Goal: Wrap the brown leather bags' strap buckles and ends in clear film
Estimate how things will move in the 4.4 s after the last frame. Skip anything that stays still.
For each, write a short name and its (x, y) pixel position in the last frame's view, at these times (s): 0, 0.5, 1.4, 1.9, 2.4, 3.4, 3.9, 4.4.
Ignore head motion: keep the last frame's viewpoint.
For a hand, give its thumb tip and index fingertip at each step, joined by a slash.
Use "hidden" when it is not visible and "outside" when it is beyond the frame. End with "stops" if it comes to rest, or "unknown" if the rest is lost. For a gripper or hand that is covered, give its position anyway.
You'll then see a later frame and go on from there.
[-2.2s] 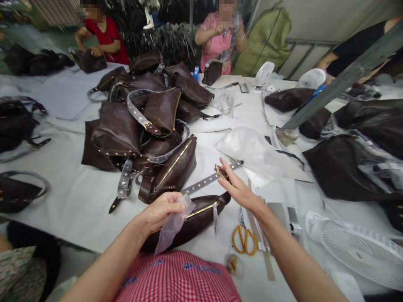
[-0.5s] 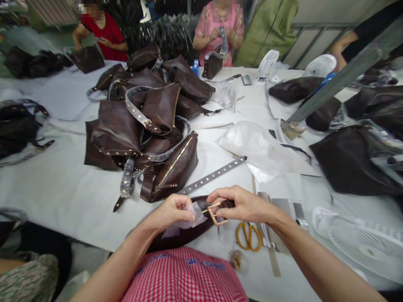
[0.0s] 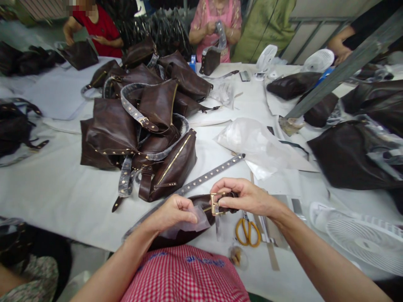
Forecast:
left hand: (198, 221)/(194, 221) (203, 221)/(201, 221) (200, 210)/(200, 215) (199, 206)/(196, 217) (201, 206)/(204, 208) (200, 210)/(199, 216) (208, 210)/(209, 198) (202, 215)/(207, 214)
right hand: (217, 205)/(211, 198) (213, 201)/(209, 196) (211, 205)/(207, 203) (210, 205)/(207, 203) (212, 207)/(208, 205) (212, 211)/(208, 209) (212, 211)/(204, 206) (214, 204)/(208, 199)

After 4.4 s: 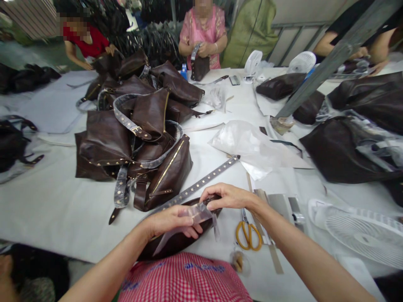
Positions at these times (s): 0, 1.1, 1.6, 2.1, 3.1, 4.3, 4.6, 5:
clear film sleeve: (188, 221) (192, 220) (194, 220) (190, 223) (193, 227) (193, 224) (195, 223) (196, 221)
left hand: (195, 222)/(201, 221) (202, 207)/(201, 217) (207, 204)/(206, 206) (196, 215)/(200, 224) (209, 215)/(205, 228) (200, 217)/(199, 223) (201, 217)/(201, 224) (204, 214)/(202, 221)
right hand: (207, 210)/(201, 205) (207, 208)/(204, 204) (206, 210)/(203, 206) (206, 211)/(204, 206) (210, 212)/(210, 214) (207, 210)/(203, 205) stops

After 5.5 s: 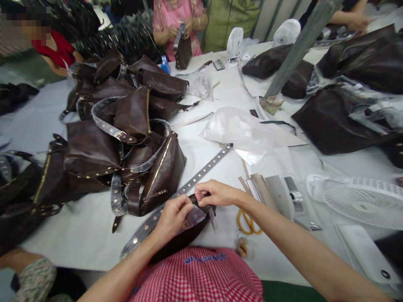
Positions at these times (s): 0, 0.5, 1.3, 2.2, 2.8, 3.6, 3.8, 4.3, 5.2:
brown leather bag with studded strap: (181, 235) (181, 237) (182, 230) (178, 214) (180, 209) (182, 209) (181, 209) (183, 213) (183, 226)
clear film sleeve: (192, 218) (187, 228) (186, 220) (187, 213) (190, 213) (191, 213) (192, 215) (190, 217) (192, 214)
left hand: (193, 205)/(190, 212) (195, 210)/(195, 211) (194, 222)/(191, 230) (178, 218)/(184, 221) (190, 218)/(190, 233) (191, 220)/(189, 232) (192, 220)/(189, 234) (194, 218)/(192, 224) (200, 201)/(203, 211)
right hand: (201, 206)/(200, 203) (200, 208)/(200, 204) (200, 206)/(199, 204) (199, 207)/(197, 210) (201, 207)/(203, 208) (202, 211)/(203, 217) (203, 210)/(203, 211) (205, 199)/(205, 202) (204, 198)/(207, 203)

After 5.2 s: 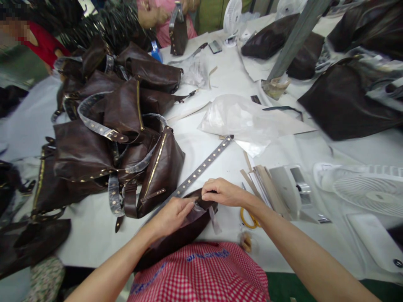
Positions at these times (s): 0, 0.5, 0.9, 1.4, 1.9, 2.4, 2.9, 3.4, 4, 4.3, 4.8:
brown leather bag with studded strap: (181, 230) (181, 233) (180, 234) (182, 234) (181, 236) (179, 240) (171, 251) (171, 257) (169, 258) (169, 258) (166, 265)
clear film sleeve: (191, 216) (191, 219) (190, 223) (191, 221) (189, 217) (187, 215) (182, 220) (183, 225) (180, 232) (181, 230) (184, 238)
left hand: (198, 203)/(202, 212) (198, 204)/(200, 215) (197, 209)/(191, 210) (200, 207)/(192, 210) (198, 205)/(193, 206) (195, 203)/(190, 204) (189, 207)/(186, 207) (193, 207)/(192, 208) (201, 208)/(198, 209) (203, 211)/(192, 214) (190, 234)/(194, 242)
right hand: (203, 198)/(206, 203) (200, 203)/(203, 203) (199, 205)/(202, 204) (198, 202)/(200, 205) (204, 198)/(205, 199) (204, 199)/(198, 199) (197, 206)/(189, 202) (201, 212)/(199, 203) (201, 210)/(205, 212) (204, 206)/(205, 210) (206, 205)/(207, 208)

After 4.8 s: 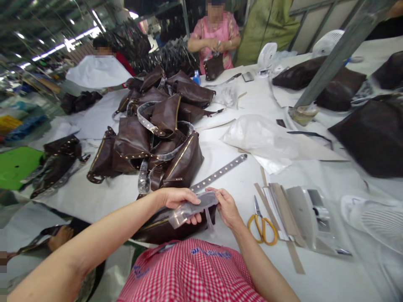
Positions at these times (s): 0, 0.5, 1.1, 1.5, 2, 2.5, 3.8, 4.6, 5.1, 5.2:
brown leather bag with studded strap: (176, 223) (171, 226) (172, 229) (172, 228) (171, 225) (170, 227) (163, 214) (145, 222) (136, 233) (136, 232)
clear film sleeve: (193, 208) (191, 210) (184, 219) (182, 218) (197, 201) (195, 206) (178, 217) stops
left hand: (200, 204)/(201, 214) (203, 191)/(209, 215) (203, 211)/(201, 216) (204, 206)/(204, 212) (160, 196)/(160, 202) (160, 202)/(167, 206) (121, 218)/(128, 218) (122, 154)/(142, 158) (112, 117)/(130, 118) (112, 112)/(129, 115)
right hand: (216, 191)/(216, 197) (213, 193)/(216, 199) (209, 203)/(201, 195) (203, 209)/(195, 200) (214, 199)/(208, 193) (210, 200)/(206, 192) (228, 139)/(222, 139) (173, 132)/(171, 140) (152, 143)/(140, 127) (162, 153)/(135, 140)

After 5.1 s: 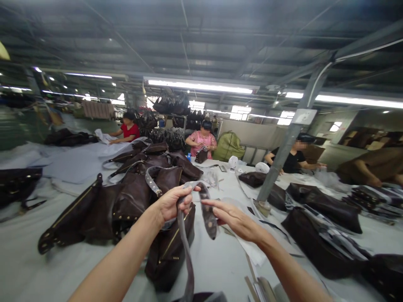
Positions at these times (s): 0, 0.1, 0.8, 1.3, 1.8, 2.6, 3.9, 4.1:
brown leather bag with studded strap: (198, 297) (199, 295) hidden hidden (198, 290) (182, 295) (203, 296) (202, 300)
left hand: (193, 189)/(199, 192) (192, 186)/(198, 190) (207, 213)/(203, 223) (209, 195)/(210, 198) (204, 210)/(208, 214) (208, 230)/(211, 235) (206, 243)/(210, 233) (204, 250)/(207, 244)
right hand: (213, 211)/(202, 198) (218, 220)/(201, 206) (210, 197)/(206, 190) (210, 189)/(208, 181) (208, 198)/(204, 191) (217, 222)/(201, 219) (217, 230)/(216, 249) (211, 231)/(213, 249)

